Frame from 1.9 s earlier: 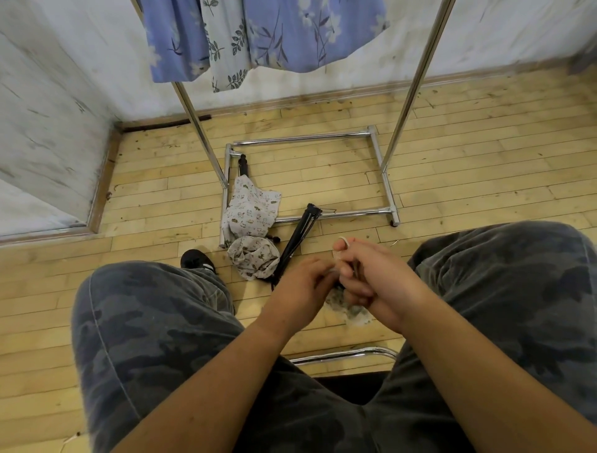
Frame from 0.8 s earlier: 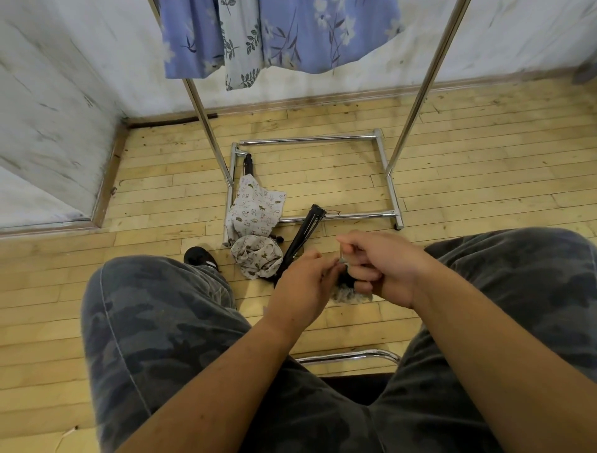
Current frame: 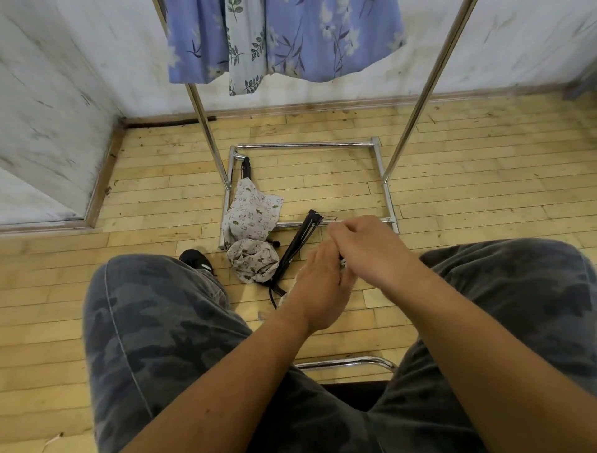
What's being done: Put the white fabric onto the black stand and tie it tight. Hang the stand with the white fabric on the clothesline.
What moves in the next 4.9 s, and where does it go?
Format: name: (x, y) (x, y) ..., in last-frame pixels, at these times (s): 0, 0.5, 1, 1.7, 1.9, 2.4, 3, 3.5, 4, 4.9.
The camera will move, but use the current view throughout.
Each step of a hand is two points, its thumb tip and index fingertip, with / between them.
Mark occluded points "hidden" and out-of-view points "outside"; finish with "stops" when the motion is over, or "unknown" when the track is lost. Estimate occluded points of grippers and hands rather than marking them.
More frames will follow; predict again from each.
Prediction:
white leaf-print drawstring bag with black pump inside: (289, 297) (330, 281) (354, 224) (426, 74) (404, 17) outside (374, 15) stops
left hand: (357, 260)/(354, 260) (346, 228)/(353, 214) (387, 136)/(389, 151) outside outside outside outside (293, 167)/(296, 173) (271, 208)/(268, 207) (256, 195)/(252, 203)
right hand: (332, 223)/(337, 247) (341, 214)/(342, 235) (398, 141)/(396, 153) outside outside outside (355, 29)/(356, 15) (347, 188)/(346, 184) (348, 235)/(348, 233) (363, 238)/(366, 241)

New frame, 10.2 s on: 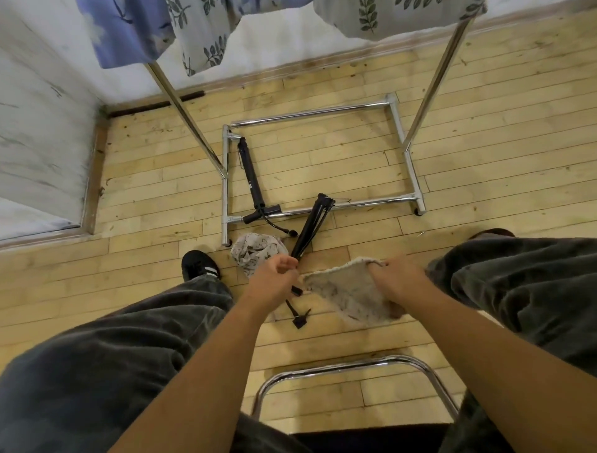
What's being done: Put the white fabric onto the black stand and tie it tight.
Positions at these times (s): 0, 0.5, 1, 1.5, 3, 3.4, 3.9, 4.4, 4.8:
white drawstring bag with small brown animal print: (350, 290) (346, 262) (337, 263) (348, 265) (351, 342) (364, 348) (353, 332) (332, 328) (315, 323)
black stand-like hand pump with hose: (308, 235) (308, 235) (309, 232) (324, 241) (383, 273) (413, 297) (391, 292) (398, 287) (401, 286)
left hand: (296, 267)/(299, 259) (294, 252)/(290, 245) (303, 258)/(294, 249) (315, 244)/(312, 246) (338, 309)/(343, 276) (281, 300)/(260, 275) (335, 302)/(334, 295) (291, 296)/(296, 306) (262, 288)/(270, 298)
right hand: (373, 259)/(377, 284) (353, 241)/(355, 266) (347, 248)/(344, 269) (361, 252)/(360, 272) (344, 291)/(351, 280) (401, 290)/(407, 288) (415, 284)/(372, 281) (432, 276)/(380, 272) (444, 269)/(387, 271)

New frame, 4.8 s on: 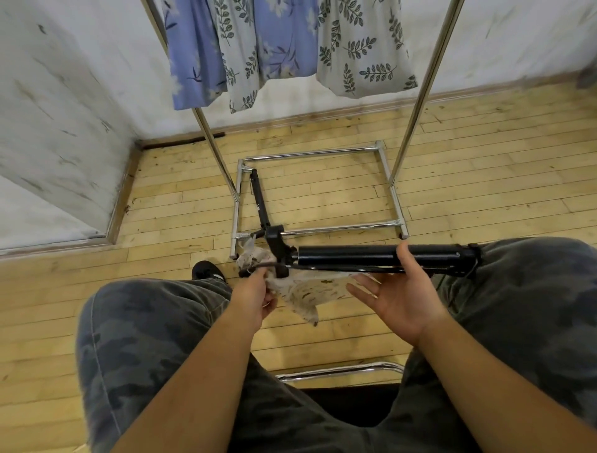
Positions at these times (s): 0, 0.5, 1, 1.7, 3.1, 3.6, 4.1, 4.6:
white drawstring bag with small brown animal print: (308, 291) (314, 295) (320, 295) (334, 299) (324, 289) (312, 286) (325, 272) (328, 283)
black stand-like hand pump with hose: (371, 259) (379, 265) (390, 262) (398, 256) (392, 261) (380, 280) (376, 281) (376, 266)
left hand: (267, 271)/(273, 278) (264, 271)/(266, 249) (277, 271)/(292, 253) (299, 268)/(302, 254) (276, 277)/(302, 260) (263, 261)/(272, 248) (287, 263)/(304, 250) (299, 269)/(293, 260)
right hand: (398, 242)/(361, 248) (389, 252)/(376, 258) (394, 247)/(395, 255) (386, 245)/(387, 247) (365, 269)/(365, 255) (345, 293)/(342, 281) (357, 290)/(367, 270) (343, 281)/(355, 262)

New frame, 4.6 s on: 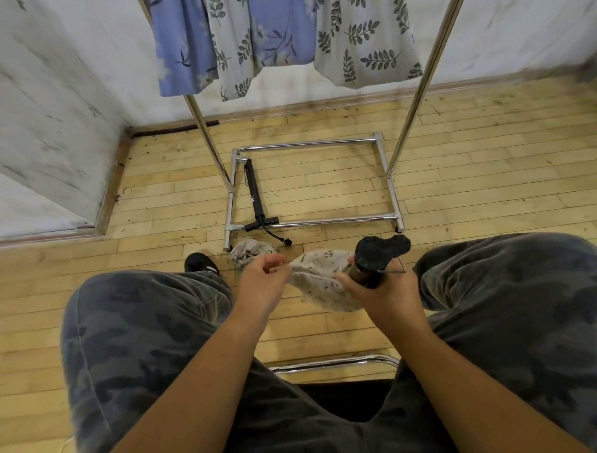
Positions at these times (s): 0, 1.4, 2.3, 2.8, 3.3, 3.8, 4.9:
white drawstring bag with small brown animal print: (323, 278) (342, 289) (344, 303) (322, 294) (330, 279) (340, 289) (320, 289)
black stand-like hand pump with hose: (373, 262) (306, 264) (334, 271) (337, 268) (341, 302) (343, 291) (330, 302)
left hand: (293, 264)/(288, 254) (322, 271)/(317, 264) (307, 284)/(298, 267) (300, 266)/(306, 275) (342, 296)/(320, 271) (323, 277)/(320, 292) (293, 276)/(291, 294)
right hand: (338, 277)/(352, 258) (367, 289)/(358, 277) (380, 263)/(383, 257) (377, 260)/(371, 267) (359, 262)/(342, 262) (369, 255)/(362, 244) (337, 308)/(342, 237)

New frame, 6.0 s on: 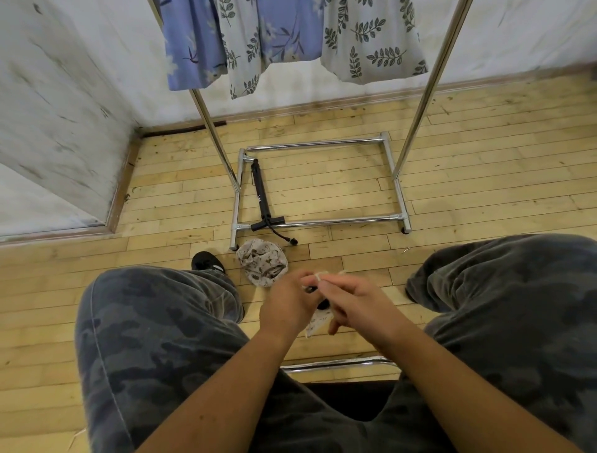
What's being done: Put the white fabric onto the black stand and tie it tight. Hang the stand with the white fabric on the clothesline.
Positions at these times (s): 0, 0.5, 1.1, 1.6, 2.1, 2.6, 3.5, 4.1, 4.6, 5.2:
white drawstring bag with small brown animal print: (318, 319) (318, 330) (331, 281) (322, 279) (297, 300) (347, 291) (344, 294) (416, 165) outside outside
black stand-like hand pump with hose: (323, 303) (330, 298) (346, 322) hidden hidden hidden hidden (427, 87) outside outside
left hand: (323, 288)/(322, 280) (330, 290)/(324, 267) (344, 295)/(346, 261) (345, 309)/(354, 268) (339, 291)/(338, 281) (357, 299)/(358, 280) (349, 235)/(357, 217) (422, 54)/(421, 56) outside outside
right hand: (322, 280)/(301, 279) (352, 276)/(338, 269) (343, 283)/(332, 291) (332, 290)/(330, 303) (322, 285)/(341, 312) (344, 248)/(345, 278) (346, 223)/(361, 250) (441, 44)/(434, 60) outside outside

